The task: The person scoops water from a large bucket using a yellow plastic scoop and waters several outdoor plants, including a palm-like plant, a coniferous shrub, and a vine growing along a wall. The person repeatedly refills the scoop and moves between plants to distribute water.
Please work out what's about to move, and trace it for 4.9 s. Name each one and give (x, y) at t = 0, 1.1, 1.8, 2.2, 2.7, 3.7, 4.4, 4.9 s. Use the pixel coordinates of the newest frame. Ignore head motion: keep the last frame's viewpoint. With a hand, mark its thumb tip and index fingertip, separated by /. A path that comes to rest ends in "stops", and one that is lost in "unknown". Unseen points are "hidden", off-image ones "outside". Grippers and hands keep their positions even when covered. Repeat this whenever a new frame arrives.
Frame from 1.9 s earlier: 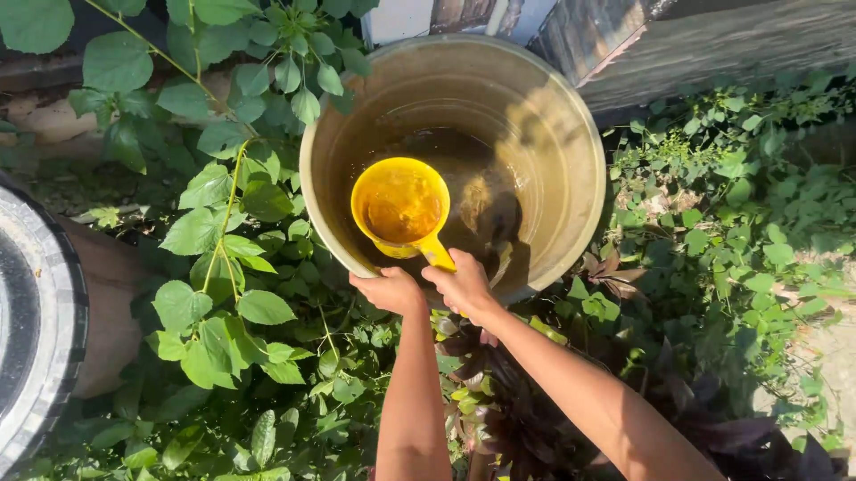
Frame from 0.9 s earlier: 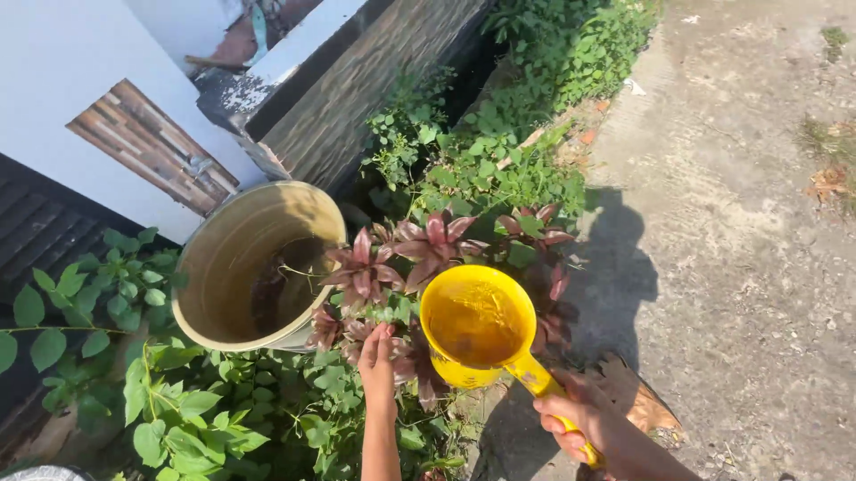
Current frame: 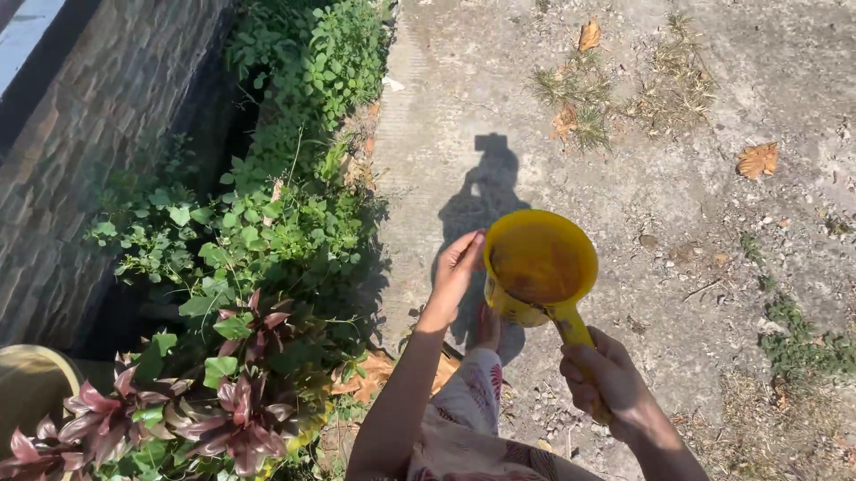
yellow plastic scoop: (540, 271) outside outside outside outside outside outside outside
left hand: (481, 241)/(486, 231) outside outside outside outside outside outside outside
right hand: (568, 348)/(574, 353) outside outside outside outside outside outside outside

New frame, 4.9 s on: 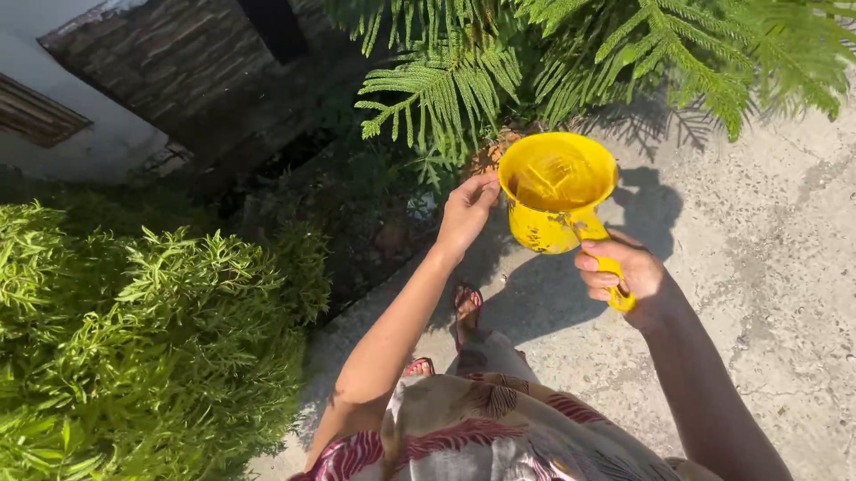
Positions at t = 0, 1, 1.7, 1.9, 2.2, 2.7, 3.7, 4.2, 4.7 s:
yellow plastic scoop: (558, 192) (538, 53) (461, 47) (439, 45) (428, 50) (412, 95) (404, 322) (434, 321) (357, 384)
left hand: (497, 189)/(500, 178) (443, 88)/(443, 85) (377, 99)/(378, 95) (368, 103)/(368, 99) (359, 109)/(359, 106) (343, 141)/(341, 135) (332, 313)/(324, 304) (363, 340)/(357, 332) (284, 381)/(282, 366)
right hand: (584, 252)/(579, 249) (554, 102)/(561, 97) (484, 103)/(492, 94) (469, 101)/(476, 92) (459, 106)/(464, 98) (462, 132)/(463, 121) (458, 318)/(458, 307) (484, 311)/(483, 299) (404, 335)/(403, 325)

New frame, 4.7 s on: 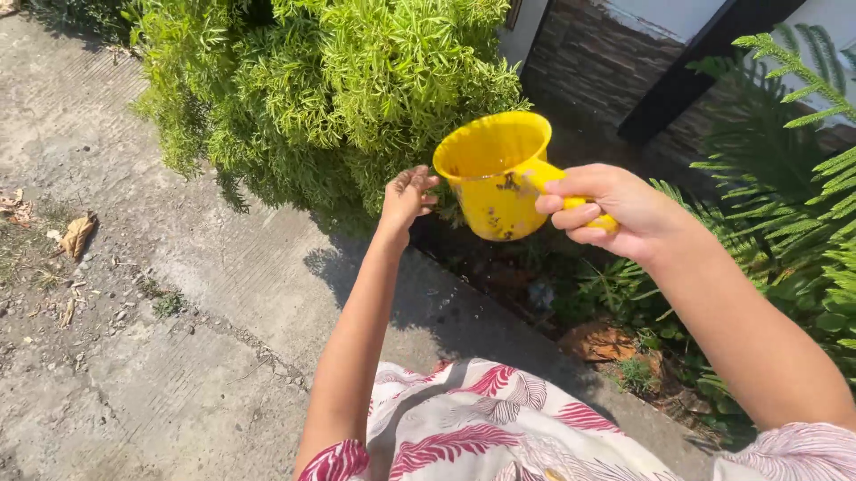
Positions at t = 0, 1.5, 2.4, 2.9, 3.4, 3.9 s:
yellow plastic scoop: (498, 174) (171, 109) outside outside outside outside
left hand: (427, 170)/(428, 171) (184, 105)/(202, 95) outside outside outside outside
right hand: (545, 191)/(550, 190) (221, 139)/(227, 138) outside outside outside outside

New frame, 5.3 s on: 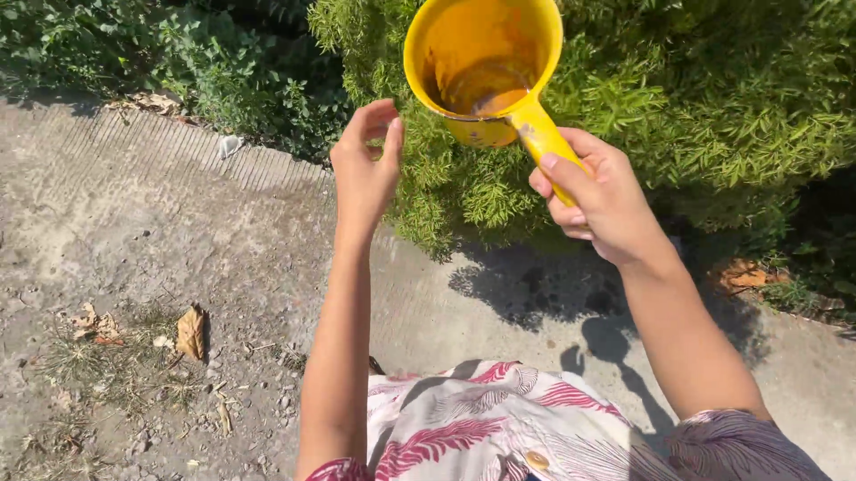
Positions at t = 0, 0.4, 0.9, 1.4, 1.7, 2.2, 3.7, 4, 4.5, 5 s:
yellow plastic scoop: (486, 69) (246, 129) (102, 76) outside outside outside outside outside outside outside
left hand: (399, 125)/(392, 105) (212, 161)/(211, 148) (77, 118)/(85, 110) (2, 56)/(9, 57) outside outside outside outside outside outside
right hand: (544, 161)/(531, 141) (304, 193)/(304, 184) (164, 124)/(169, 127) (54, 37)/(66, 42) outside outside outside outside outside outside

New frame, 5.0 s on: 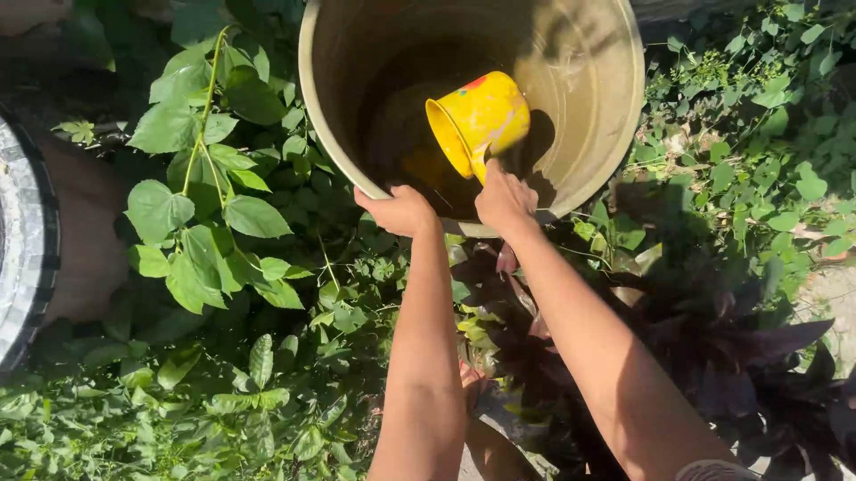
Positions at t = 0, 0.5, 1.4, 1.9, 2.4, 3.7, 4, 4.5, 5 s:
yellow plastic scoop: (479, 123) (488, 154) (437, 117) (714, 341) outside outside outside outside outside
left hand: (393, 190)/(356, 191) (392, 214)/(353, 214) (377, 195)/(338, 191) (476, 240)/(465, 217) outside outside outside outside outside
right hand: (488, 190)/(490, 174) (483, 192)/(486, 187) (453, 186)/(470, 188) outside/(675, 441) outside outside outside outside outside

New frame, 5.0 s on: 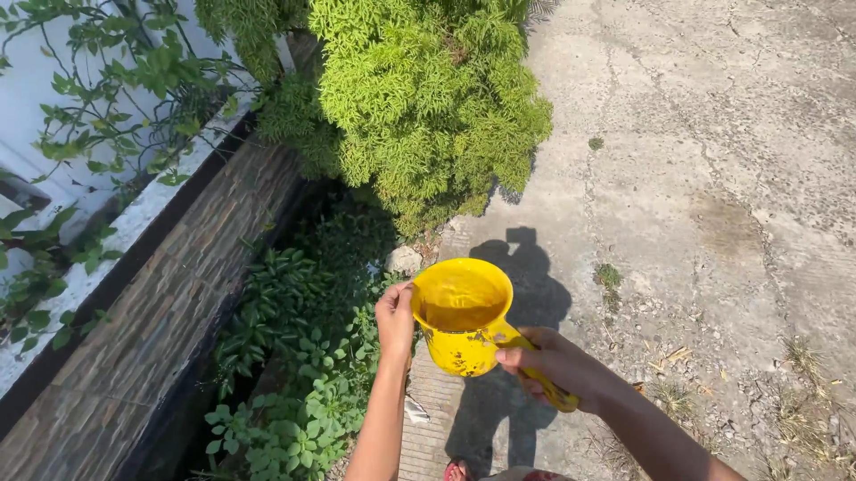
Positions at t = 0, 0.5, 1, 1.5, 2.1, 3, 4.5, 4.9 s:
yellow plastic scoop: (463, 317) (401, 159) (335, 12) outside outside outside outside outside
left hand: (406, 289)/(418, 285) (350, 157)/(359, 162) (278, 30)/(287, 36) outside outside outside outside outside
right hand: (496, 357)/(513, 368) (439, 182)/(443, 184) (367, 19)/(367, 25) outside outside outside outside outside

